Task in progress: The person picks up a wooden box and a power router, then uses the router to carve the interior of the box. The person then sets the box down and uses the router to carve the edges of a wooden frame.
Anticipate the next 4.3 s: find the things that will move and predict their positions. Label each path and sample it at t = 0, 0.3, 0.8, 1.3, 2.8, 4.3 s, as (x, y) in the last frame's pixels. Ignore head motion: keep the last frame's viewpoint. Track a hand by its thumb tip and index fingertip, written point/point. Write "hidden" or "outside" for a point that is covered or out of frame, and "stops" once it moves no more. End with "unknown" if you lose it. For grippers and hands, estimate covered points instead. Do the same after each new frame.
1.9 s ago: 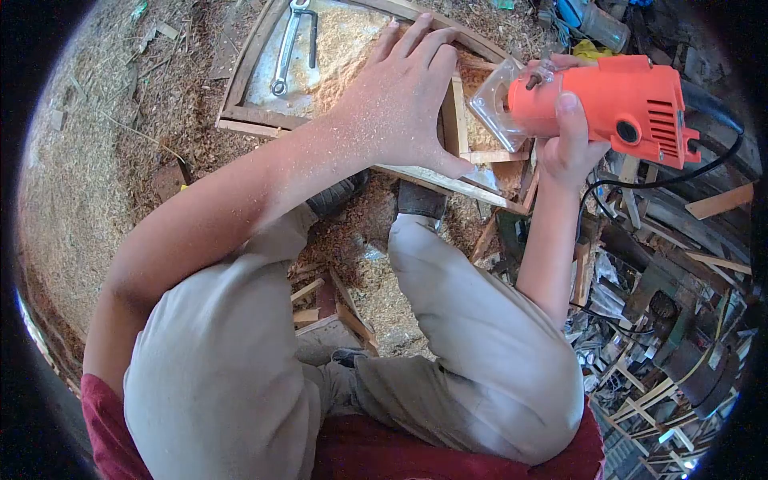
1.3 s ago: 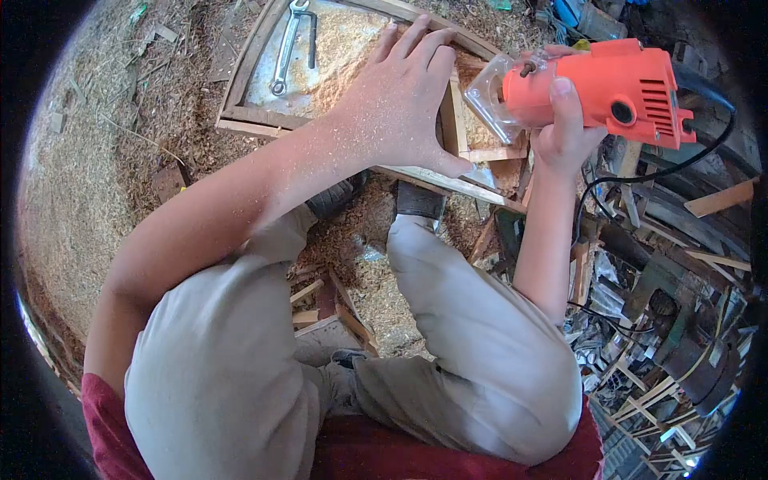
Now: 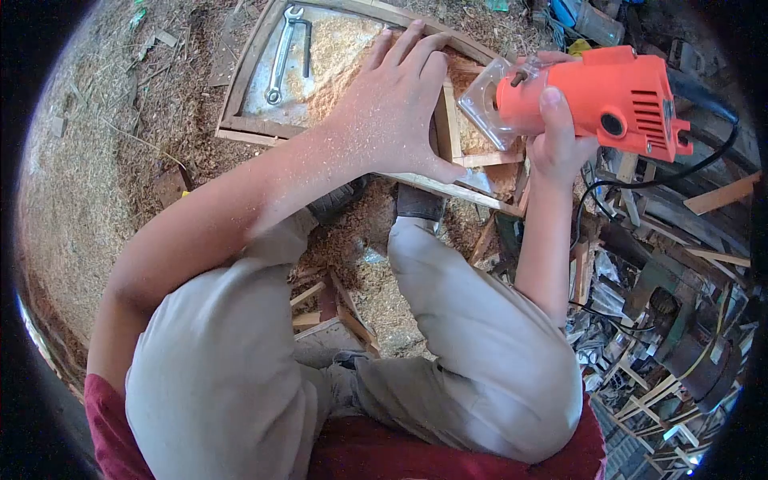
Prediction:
orange power router: (584, 101) (585, 97) (662, 162) (640, 169) (610, 178) (527, 164)
small square wooden box: (482, 116) (482, 115) (475, 117) (461, 111) (493, 107) (493, 107)
left hand: (451, 155)/(437, 55) (451, 156)/(437, 56) (439, 155)/(444, 49) (423, 140)/(452, 39) (538, 106)/(537, 69) (584, 124)/(542, 92)
right hand: (541, 83)/(566, 57) (547, 83)/(572, 55) (694, 174)/(670, 123) (672, 171)/(646, 136) (599, 179)/(586, 145) (485, 195)/(481, 157)

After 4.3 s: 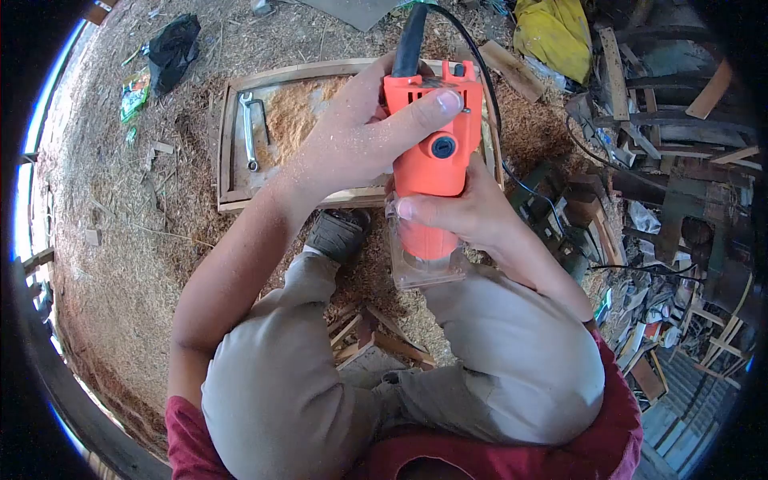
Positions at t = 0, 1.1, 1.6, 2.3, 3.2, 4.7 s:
orange power router: (432, 162) (481, 141) (555, 88) (566, 101) (482, 97) (474, 81)
small square wooden box: (420, 116) (420, 116) (412, 112) (414, 115) (399, 131) (407, 126)
left hand: (452, 101)/(429, 88) (410, 68)/(415, 40) (427, 159)/(384, 68) (429, 178)/(376, 64) (423, 189)/(357, 102) (427, 175)/(354, 95)
right hand: (399, 206)/(401, 171) (446, 187)/(437, 130) (528, 89)/(534, 45) (546, 104)/(537, 59) (431, 113)/(454, 64) (435, 89)/(459, 38)

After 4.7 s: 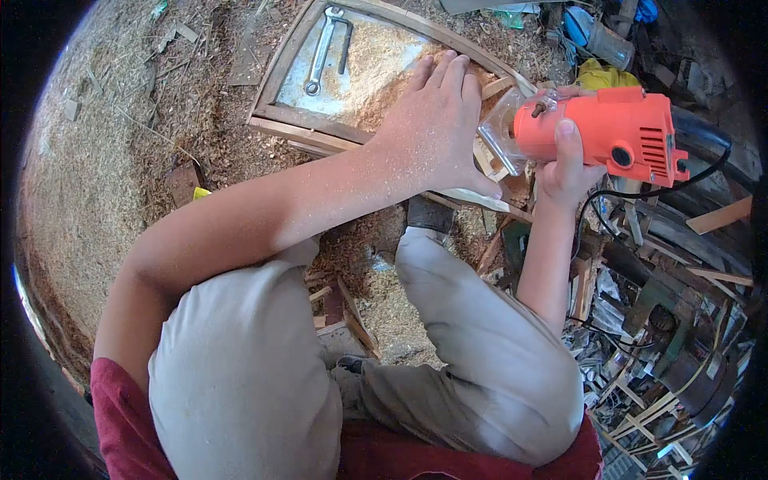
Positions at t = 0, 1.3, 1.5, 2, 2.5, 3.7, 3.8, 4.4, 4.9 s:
right hand: (561, 119)/(592, 89) (558, 119)/(589, 96) (553, 105)/(585, 85) (552, 109)/(582, 86) (562, 124)/(588, 96) (554, 121)/(589, 95) (557, 123)/(592, 98) (555, 105)/(587, 84) (558, 117)/(594, 92)

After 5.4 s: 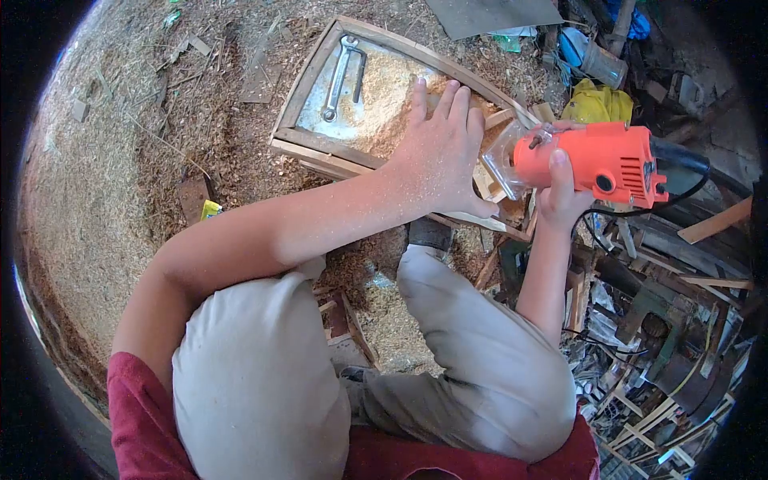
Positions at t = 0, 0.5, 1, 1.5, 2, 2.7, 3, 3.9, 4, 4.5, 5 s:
orange power router: (581, 160) (580, 146) (581, 157) (581, 165) (580, 144) (582, 158) (583, 161) (579, 140) (581, 141) (581, 158) (580, 141)
right hand: (554, 151)/(582, 126) (548, 134)/(580, 113) (551, 142)/(581, 121) (552, 153)/(582, 129) (551, 130)/(580, 110) (553, 145)/(581, 125) (553, 147)/(581, 127) (551, 126)/(579, 110) (552, 125)/(582, 109) (551, 145)/(579, 127) (554, 127)/(588, 111)

